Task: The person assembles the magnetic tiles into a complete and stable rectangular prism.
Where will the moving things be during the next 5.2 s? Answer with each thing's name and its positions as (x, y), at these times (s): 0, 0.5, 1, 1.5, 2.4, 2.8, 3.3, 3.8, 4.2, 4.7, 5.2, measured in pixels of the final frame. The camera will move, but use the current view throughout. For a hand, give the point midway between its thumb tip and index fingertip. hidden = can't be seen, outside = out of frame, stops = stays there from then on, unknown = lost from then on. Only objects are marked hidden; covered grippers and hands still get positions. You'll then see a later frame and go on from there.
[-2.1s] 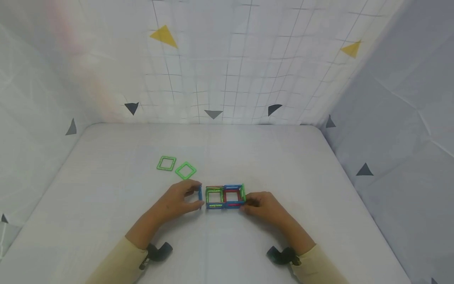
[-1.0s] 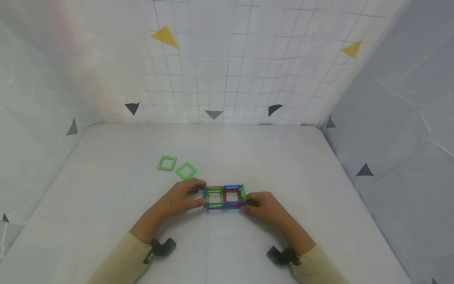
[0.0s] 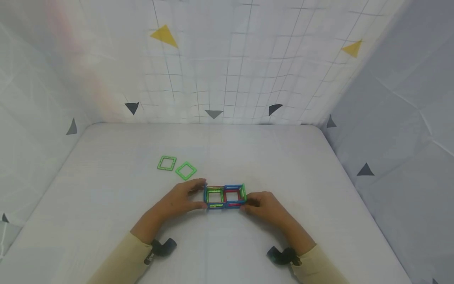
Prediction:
bright green square magnetic tile: (187, 170) (187, 170) (187, 170) (187, 170) (190, 172) (196, 173) (202, 175) (208, 184) (212, 191) (215, 194) (214, 194)
left hand: (212, 194) (199, 180) (193, 172) (191, 171) (194, 173) (200, 173) (206, 177) (213, 187) (217, 192) (220, 196) (218, 191)

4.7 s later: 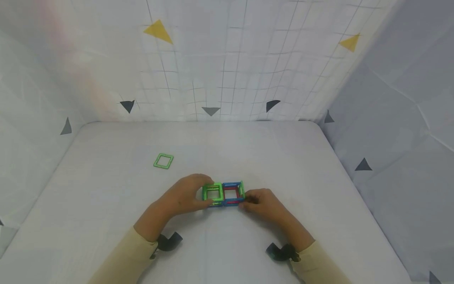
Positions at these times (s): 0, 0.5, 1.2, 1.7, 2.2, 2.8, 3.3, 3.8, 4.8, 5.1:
green square magnetic tile: (163, 161) (163, 161) (163, 161) (163, 161) (163, 161) (165, 162) (172, 160) (185, 162) (204, 174) (208, 176)
left hand: (218, 194) (216, 190) (181, 163) (168, 164) (166, 167) (167, 169) (174, 163) (186, 166) (204, 176) (209, 178)

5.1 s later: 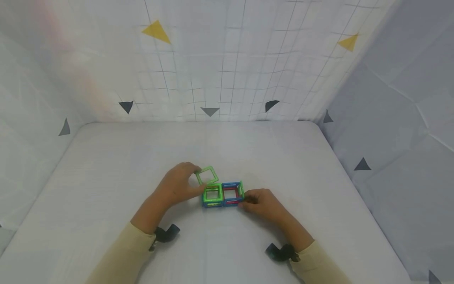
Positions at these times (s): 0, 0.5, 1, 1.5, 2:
green square magnetic tile: (207, 177) (214, 182) (222, 187) (228, 190) (230, 190)
left hand: (208, 179) (216, 184) (223, 190) (228, 191) (231, 191)

